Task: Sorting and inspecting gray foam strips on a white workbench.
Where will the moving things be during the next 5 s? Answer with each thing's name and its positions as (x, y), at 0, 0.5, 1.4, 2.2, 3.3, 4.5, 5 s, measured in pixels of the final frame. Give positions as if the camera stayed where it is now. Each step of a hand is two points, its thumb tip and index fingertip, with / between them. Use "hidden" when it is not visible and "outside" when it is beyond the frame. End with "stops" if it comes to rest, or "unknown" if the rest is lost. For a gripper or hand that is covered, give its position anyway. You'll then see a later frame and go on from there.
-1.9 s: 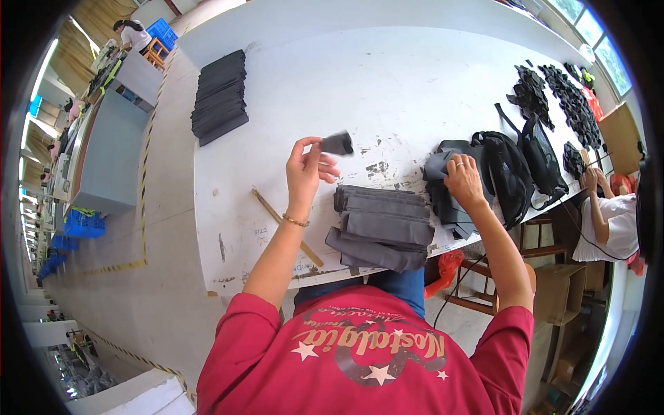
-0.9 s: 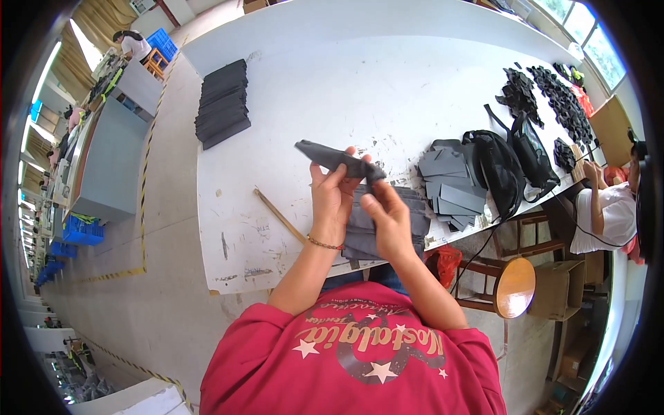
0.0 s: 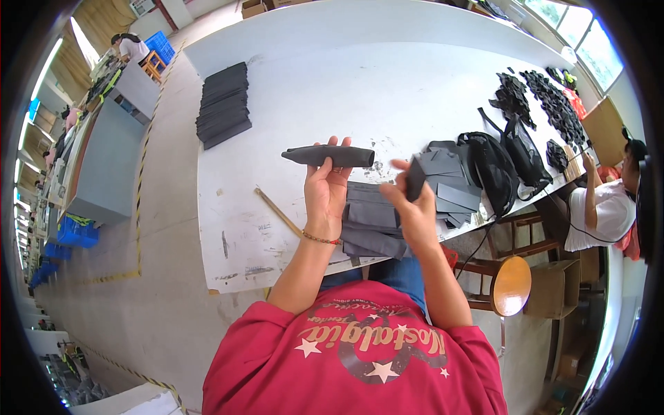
dark gray fabric sleeve: (329, 157) (338, 162) (341, 159) (338, 159) (316, 166) (324, 165) (329, 168)
left hand: (328, 156)/(322, 144) (339, 156)/(337, 152) (348, 157)/(342, 144) (353, 162)/(338, 144) (359, 165)/(372, 157) (343, 154)/(363, 144) (329, 153)/(351, 135)
right hand: (381, 190)/(392, 166) (399, 205)/(412, 170) (394, 187)/(400, 163) (398, 188)/(396, 163) (370, 202)/(372, 189) (370, 194)/(376, 184) (380, 173)/(381, 175)

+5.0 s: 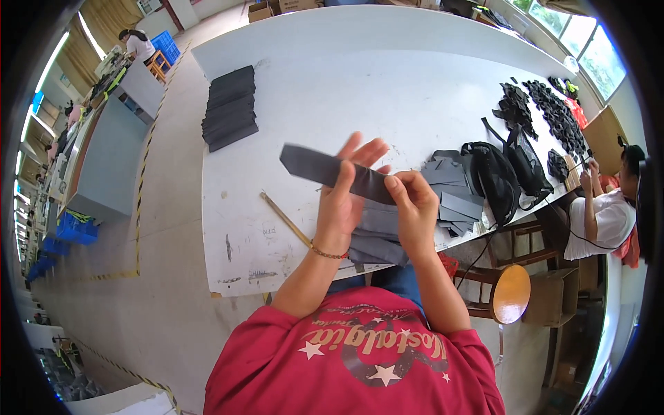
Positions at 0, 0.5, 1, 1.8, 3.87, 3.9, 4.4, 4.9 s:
dark gray fabric sleeve: (340, 174) (357, 180) (367, 184) (388, 220) hidden hidden hidden hidden
left hand: (341, 159)/(362, 143) (315, 165)/(326, 156) (320, 157)/(327, 158) (354, 206)/(347, 199) (402, 259)/(404, 234) (403, 259)/(404, 233) (404, 260)/(405, 234) (404, 263)/(404, 241)
right hand: (389, 181)/(390, 182) (404, 184)/(409, 186) (410, 188)/(414, 191) (422, 223)/(431, 215) (399, 203)/(389, 181) (396, 202)/(386, 178) (393, 207)/(392, 197) (403, 228)/(395, 207)

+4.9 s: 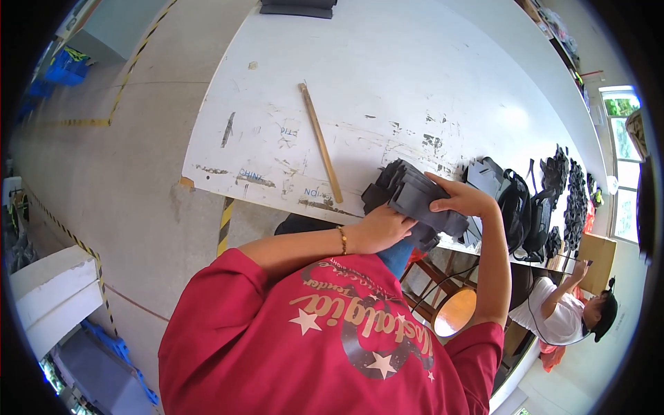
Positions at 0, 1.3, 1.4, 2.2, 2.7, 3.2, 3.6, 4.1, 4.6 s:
stack of dark gray fabric strips: (415, 201) (409, 204) (409, 204) (398, 228) (395, 231) (413, 231) (417, 157) stops
left hand: (407, 238)/(418, 217) (388, 240)/(404, 231) (389, 239)/(403, 230) (404, 208)/(405, 174) (368, 247)/(399, 199) (380, 237)/(419, 205) (376, 180)/(414, 134) (390, 201)/(409, 171) (392, 192)/(415, 156)
right hand: (429, 207)/(426, 179) (420, 219)/(416, 178) (420, 219)/(417, 182) (400, 248)/(405, 195) (382, 258)/(405, 203) (400, 248)/(424, 206) (402, 181)/(427, 133) (412, 169)/(431, 129) (418, 140)/(427, 127)

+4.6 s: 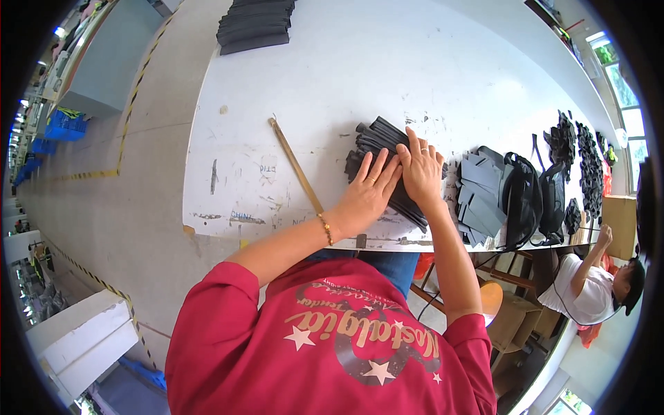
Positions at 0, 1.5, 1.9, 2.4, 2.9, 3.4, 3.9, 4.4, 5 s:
stack of dark gray fabric strips: (395, 170) (395, 174) (394, 174) (393, 174) (393, 173) (393, 174) (391, 171) (383, 158) (388, 170)
left hand: (385, 206)/(400, 166) (385, 209)/(399, 170) (384, 208)/(400, 169) (386, 206)/(399, 169) (385, 210)/(400, 165) (385, 199)/(401, 155) (383, 199)/(377, 134) (370, 189)/(345, 133) (378, 213)/(397, 147)
right hand: (400, 148)/(410, 131) (406, 152)/(407, 138) (404, 154)/(404, 138) (399, 151)/(399, 136) (404, 151)/(401, 133) (409, 150)/(402, 140) (396, 162)/(403, 133) (392, 186)/(395, 132) (392, 200)/(390, 147)

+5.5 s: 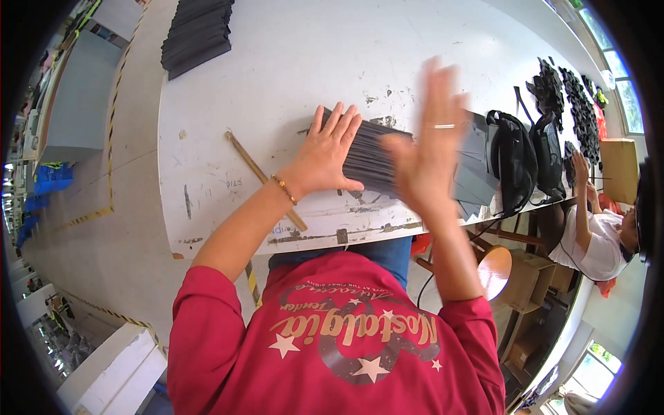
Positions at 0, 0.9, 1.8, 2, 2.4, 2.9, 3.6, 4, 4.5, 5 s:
stack of dark gray fabric strips: (371, 156) (357, 154) (348, 167) stops
left hand: (361, 186)/(358, 115) (360, 193)/(349, 154) (332, 155)/(286, 135) (342, 151)/(301, 127) (342, 151)/(310, 134) (343, 152)/(308, 134) (338, 159)/(311, 140) (339, 160)/(313, 143) (333, 159)/(316, 149) (331, 153)/(311, 138)
right hand: (373, 133)/(427, 70) (359, 174)/(374, 118) (356, 168)/(384, 122) (358, 159)/(381, 116) (362, 156)/(378, 119) (359, 160)/(382, 126) (358, 166)/(384, 126) (357, 178)/(384, 125) stops

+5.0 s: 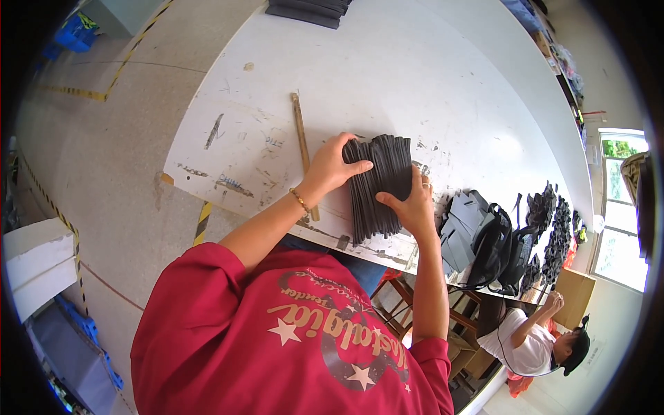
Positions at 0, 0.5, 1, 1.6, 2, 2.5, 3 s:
left hand: (368, 166)/(356, 144) (372, 175)/(354, 144) (365, 179)/(350, 144) (360, 212)/(346, 144) (360, 193)/(339, 145) (356, 189)/(337, 147) (358, 187)/(338, 150)

